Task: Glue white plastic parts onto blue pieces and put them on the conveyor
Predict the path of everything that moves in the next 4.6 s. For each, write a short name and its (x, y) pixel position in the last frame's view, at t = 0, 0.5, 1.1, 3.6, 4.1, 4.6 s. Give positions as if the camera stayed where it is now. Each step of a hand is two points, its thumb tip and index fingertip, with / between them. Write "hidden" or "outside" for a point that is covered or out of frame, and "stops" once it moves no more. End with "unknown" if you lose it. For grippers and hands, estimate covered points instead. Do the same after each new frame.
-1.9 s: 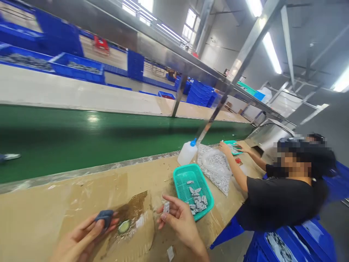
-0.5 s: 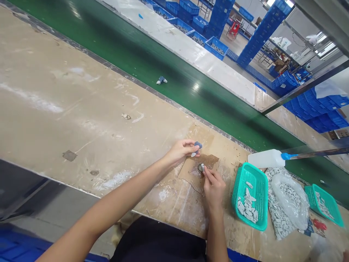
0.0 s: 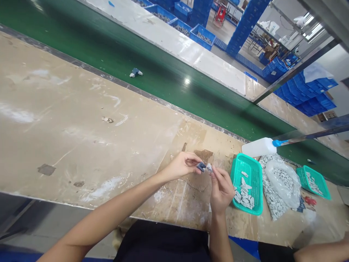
blue plastic piece: (201, 167) (200, 169) (199, 163) hidden hidden (171, 93)
small white plastic part: (209, 167) (204, 169) (202, 162) hidden hidden (175, 95)
right hand: (213, 174)/(212, 167) (211, 176)/(207, 167) (208, 172)/(202, 159) unknown

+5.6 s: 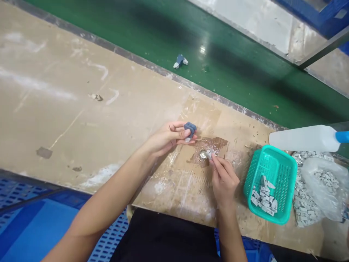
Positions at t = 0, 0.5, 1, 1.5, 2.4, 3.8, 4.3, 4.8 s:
blue plastic piece: (190, 130) (201, 133) (204, 138) (211, 167) (198, 150) hidden hidden hidden
small white plastic part: (209, 154) (212, 155) (213, 156) (218, 169) (202, 148) hidden hidden hidden
small white plastic part: hidden hidden hidden hidden hidden (284, 185) (280, 188) (269, 182)
left hand: (195, 134)/(195, 131) (197, 136)/(194, 134) (198, 143)/(197, 137) (211, 172)/(212, 162) (206, 151)/(207, 146) unknown
right hand: (214, 163)/(211, 154) (208, 163)/(203, 153) (212, 164)/(207, 154) (222, 172)/(222, 164) (225, 162)/(227, 144) (329, 191)/(324, 186) (278, 192)/(280, 180) (266, 187)/(270, 177)

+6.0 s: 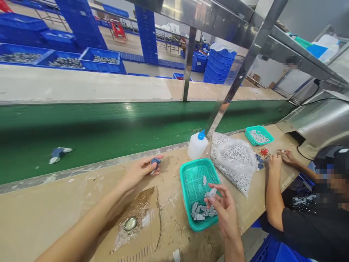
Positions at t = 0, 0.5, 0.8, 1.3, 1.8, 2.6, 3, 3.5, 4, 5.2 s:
blue plastic piece: (155, 162) (105, 214) (101, 217) (99, 208) (108, 205) (136, 209) (146, 226) (150, 223) (137, 209) hidden
small white plastic part: (213, 192) (178, 218) (172, 196) (173, 191) (174, 192) (183, 186) (184, 197) (174, 204) (152, 194) hidden
left hand: (161, 163)/(161, 159) (108, 218)/(118, 202) (85, 234)/(102, 214) (65, 232)/(86, 214) (65, 238)/(83, 221) (114, 232)/(114, 224) (119, 258)/(120, 244) (116, 254)/(118, 245) (96, 236)/(104, 223) unknown
right hand: (211, 195)/(211, 188) (151, 244)/(151, 235) (138, 226)/(138, 219) (131, 230)/(130, 220) (131, 233)/(125, 228) (138, 227)/(133, 219) (135, 240)/(125, 237) (134, 244)/(103, 252) (134, 223)/(130, 210) (196, 178)/(196, 172)

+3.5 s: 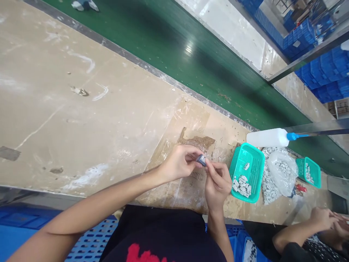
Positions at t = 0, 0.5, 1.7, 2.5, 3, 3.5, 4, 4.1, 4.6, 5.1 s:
blue plastic piece: (201, 160) (195, 144) hidden hidden (103, 10) stops
small white plastic part: (203, 159) (199, 140) hidden hidden (111, 16) stops
blue plastic piece: hidden hidden hidden hidden (316, 136) (316, 136) (277, 118) (284, 120) (285, 138) (197, 129)
small white plastic part: hidden hidden (255, 160) (237, 150) (234, 150) (239, 152) (237, 149) (237, 150) (237, 154) (209, 154)
left hand: (201, 165)/(206, 162) (199, 145)/(199, 140) unknown
right hand: (210, 169)/(207, 161) (222, 159)/(221, 148) (252, 162)/(255, 158) (233, 148)/(236, 145) (230, 154)/(235, 149) (236, 156)/(238, 149) (232, 154)/(238, 148) (232, 154)/(238, 148) (236, 158)/(235, 151) (210, 159)/(209, 153)

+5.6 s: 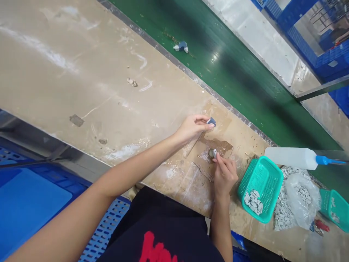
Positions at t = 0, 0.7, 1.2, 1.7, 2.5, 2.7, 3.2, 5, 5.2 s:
blue plastic piece: (212, 122) (223, 150) (229, 162) (224, 160) (208, 143) (205, 136) (200, 125) hidden hidden
small white plastic part: (215, 154) (233, 162) (222, 162) (213, 157) (197, 136) (195, 130) (190, 116) hidden hidden
left hand: (217, 128)/(213, 123) (222, 159)/(223, 150) (226, 171)/(228, 163) (224, 166)/(224, 160) (218, 146)/(219, 141) (219, 139)/(219, 133) (226, 132)/(218, 123) unknown
right hand: (219, 160)/(216, 152) (237, 168)/(239, 161) (233, 171)/(234, 163) (230, 172)/(228, 159) (282, 204)/(288, 195) (257, 199)/(254, 190) (244, 190)/(241, 182) (256, 185)/(262, 178) (260, 184)/(264, 179)

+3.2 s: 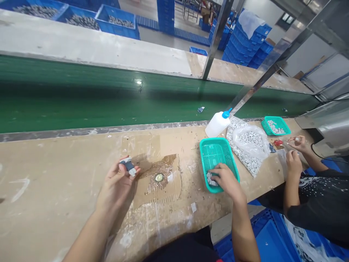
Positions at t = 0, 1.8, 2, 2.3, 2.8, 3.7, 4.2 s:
blue plastic piece: (129, 166) hidden hidden hidden (98, 104) stops
small white plastic part: (127, 159) hidden hidden hidden (104, 105) stops
blue plastic piece: (201, 110) hidden hidden hidden hidden (98, 182) (132, 182)
small white plastic part: hidden (217, 160) (218, 158) (223, 161) (171, 177) (155, 178) (164, 174)
right hand: (213, 175)/(207, 172) (214, 164)/(215, 155) (215, 162)/(215, 155) (222, 162)/(220, 157) (171, 182)/(170, 176) (160, 184)/(156, 178) (168, 180)/(167, 173)

